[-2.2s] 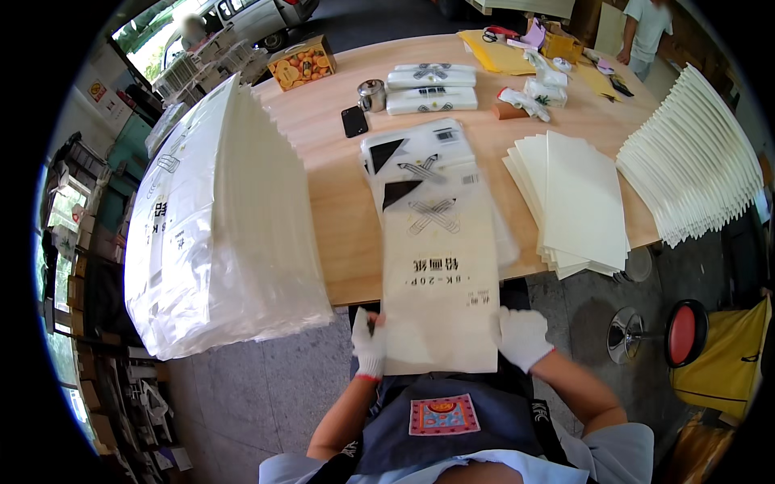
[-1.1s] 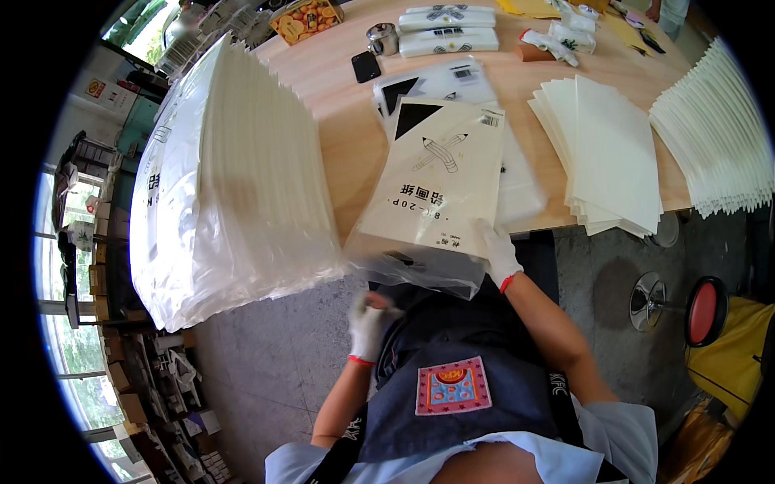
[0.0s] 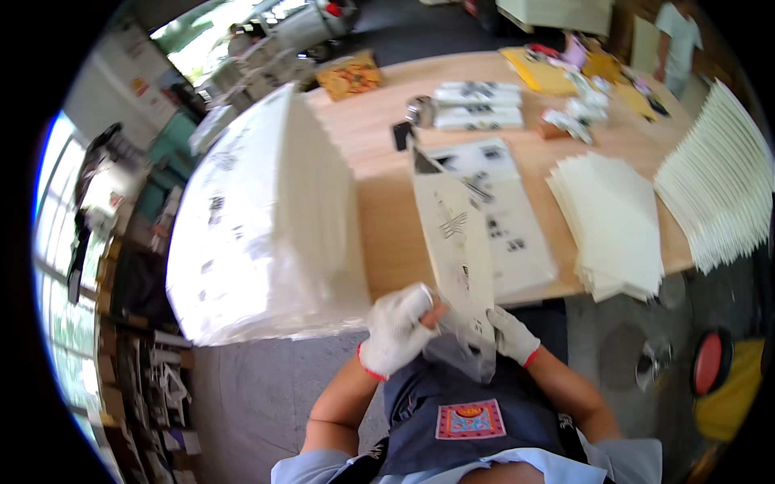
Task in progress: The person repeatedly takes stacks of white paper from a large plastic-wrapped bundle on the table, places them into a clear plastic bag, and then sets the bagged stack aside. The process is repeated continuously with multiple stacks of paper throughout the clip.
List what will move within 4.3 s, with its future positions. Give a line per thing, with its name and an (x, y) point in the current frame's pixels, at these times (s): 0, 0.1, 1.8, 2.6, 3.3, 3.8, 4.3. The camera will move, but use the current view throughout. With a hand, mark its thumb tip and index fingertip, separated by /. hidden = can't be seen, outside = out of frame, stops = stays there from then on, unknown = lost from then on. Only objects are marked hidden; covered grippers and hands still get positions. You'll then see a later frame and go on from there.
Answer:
paper stack in printed clear bag: (457, 248) (441, 246) (218, 201) stops
left hand: (432, 310)/(415, 316) (421, 322)/(401, 326) (580, 394)/(600, 361) (596, 385)/(607, 356) (599, 382)/(604, 356) outside/(375, 482) outside
right hand: (494, 310)/(482, 305) (478, 293)/(461, 286) unknown

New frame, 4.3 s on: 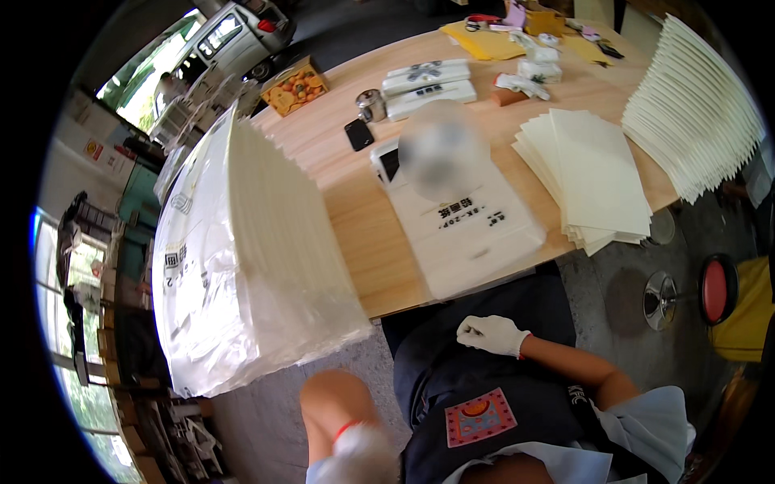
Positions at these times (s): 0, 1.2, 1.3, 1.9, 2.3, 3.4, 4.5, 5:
printed clear plastic bag: (454, 212) (452, 202) (449, 203) (469, 208) (494, 225) (440, 208) (461, 206) (459, 254)
stack of white paper: (593, 169) (593, 169) (593, 169) (593, 169) (593, 169) (540, 248) (491, 247) (463, 263)
left hand: outside (459, 241)/(458, 238) (451, 238)/(452, 236) (491, 220)/(500, 203) (550, 316)/(571, 301) (504, 275)/(503, 254) (521, 291)/(532, 288) (504, 324)/(512, 316)
right hand: (461, 339)/(465, 336) (491, 303)/(489, 307) (486, 292)/(486, 296) (503, 232)/(494, 238) (479, 275)/(482, 263) (566, 263)/(559, 254) (498, 233)/(491, 237) (525, 290)/(528, 277)

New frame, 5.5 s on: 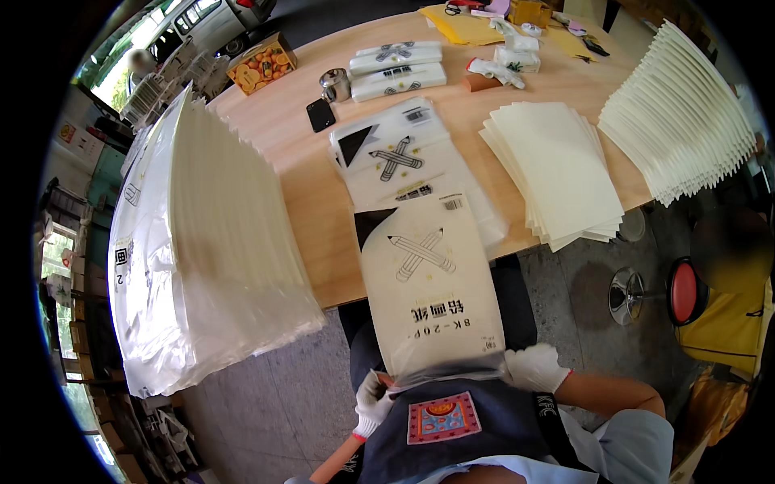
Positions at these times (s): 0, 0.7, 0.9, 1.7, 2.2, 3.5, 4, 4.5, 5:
printed clear plastic bag: (430, 290) (404, 248) (399, 236) (422, 242) (162, 231) (138, 238) stops
stack of white paper: (430, 290) (404, 237) (399, 225) (423, 230) (158, 217) (139, 228) stops
printed clear plastic bag: (412, 175) (412, 175) (412, 175) (412, 175) (412, 175) (411, 192) (413, 193) (442, 233) (419, 199)
left hand: (398, 385)/(389, 384) (327, 326)/(323, 332) (357, 342)/(360, 344) (379, 304)/(381, 306) (107, 368)/(124, 367) (431, 231)/(428, 235) (392, 166)/(391, 141) (516, 316)/(535, 309) (487, 241)/(492, 233)
right hand: (506, 367)/(516, 363) (453, 265)/(446, 263) (445, 251)/(438, 253) (501, 297)/(498, 298) (307, 203)/(302, 214) (450, 314)/(452, 315) (465, 232)/(473, 243) (460, 265)/(464, 258) (554, 231)/(562, 226)

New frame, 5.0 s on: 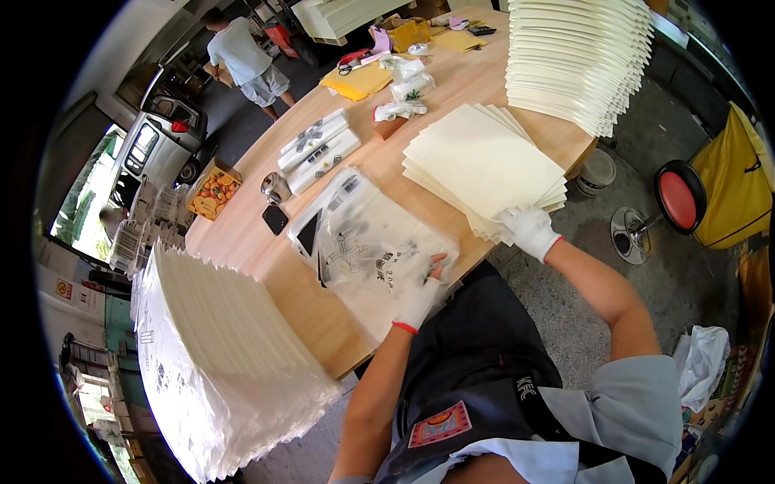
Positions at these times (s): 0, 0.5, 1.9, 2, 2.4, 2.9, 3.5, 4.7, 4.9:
printed clear plastic bag: (381, 257) (358, 260) (360, 288) (364, 304) (385, 327) (364, 315) (373, 312) (163, 385) (157, 370)
stack of white paper: (490, 161) (462, 259) (381, 293) (381, 306) (396, 329) (366, 303) (370, 300) (161, 372) (156, 361)
left hand: (441, 269)/(443, 259) (426, 284)/(430, 277) (423, 314)/(425, 299) (439, 339)/(441, 328) (405, 403)/(401, 408) (367, 376)/(363, 383) (358, 394)/(364, 401) (221, 463)/(214, 459) (343, 384)/(342, 383)
right hand: (501, 227)/(506, 218) (499, 260)/(493, 252) (436, 339)/(427, 318) (454, 325)/(447, 305) (494, 342)/(499, 336) (487, 360)/(499, 357) (428, 312)/(429, 315) (197, 340)/(222, 340) (370, 369)/(383, 370)

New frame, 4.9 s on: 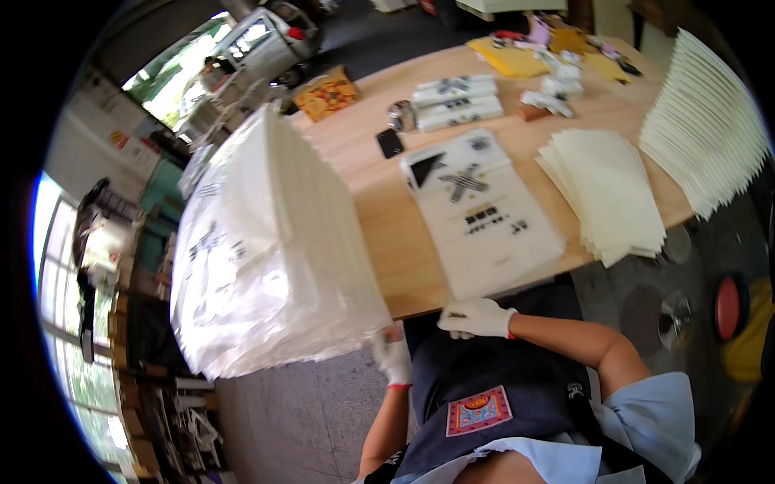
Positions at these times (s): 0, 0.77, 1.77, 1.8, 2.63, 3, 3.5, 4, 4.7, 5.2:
printed clear plastic bag: (480, 212) (494, 210) (495, 217) (490, 218) (466, 228) (487, 233) (447, 226) (482, 216) (483, 283) (478, 291)
stack of white paper: (612, 190) (612, 190) (612, 190) (612, 190) (552, 259) (564, 248) (523, 271) (497, 249) (485, 295) (476, 284)
left hand: (393, 327)/(392, 326) (491, 241)/(486, 251) (520, 265)/(525, 258) (511, 259)/(515, 254) (527, 272)/(523, 261) (529, 265)/(521, 242) (512, 321)/(513, 300) (534, 275)/(537, 262) (438, 365)/(439, 363) (431, 353)/(424, 363)
right hand: (442, 323)/(450, 329) (506, 265)/(502, 275) (547, 262)/(549, 250) (561, 258)/(567, 244) (590, 268)/(580, 266) (572, 280)/(574, 270) (538, 269)/(539, 269) (491, 280)/(493, 262) (551, 333)/(560, 336) (526, 300)/(522, 298)

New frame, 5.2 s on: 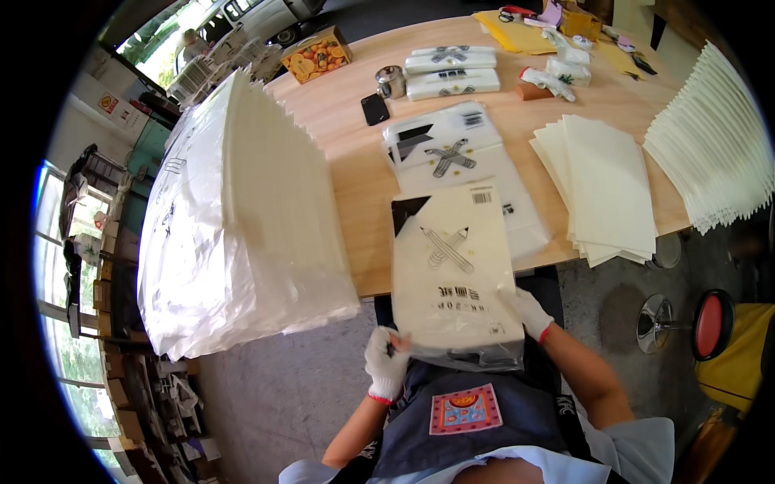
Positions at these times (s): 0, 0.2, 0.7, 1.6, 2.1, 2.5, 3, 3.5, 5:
printed clear plastic bag: (454, 276) (450, 246) (453, 242) (187, 186) (179, 197) stops
stack of white paper: (454, 266) (452, 232) (456, 228) (181, 174) (182, 187) stops
printed clear plastic bag: (458, 169) (458, 169) (458, 169) (458, 169) (458, 169) (458, 169) (474, 191) (487, 199) (449, 220)
stack of white paper: (605, 181) (605, 181) (605, 181) (605, 181) (605, 181) (605, 181) (605, 181) (605, 181) (548, 256)
left hand: (400, 335)/(392, 345) (375, 338)/(370, 344) (497, 345)/(493, 353) (117, 339)/(129, 313) (221, 345)/(224, 337) (473, 270)/(468, 256) (473, 230)/(471, 233) (475, 197)/(483, 173) (514, 279)/(511, 251)
right hand: (506, 288)/(502, 285) (505, 258)/(498, 256) (505, 244)/(495, 247) (331, 185)/(329, 198) (336, 240)/(345, 258) (495, 320)/(490, 327) (491, 258)/(484, 267) (521, 237)/(514, 244) (568, 272)/(555, 260)

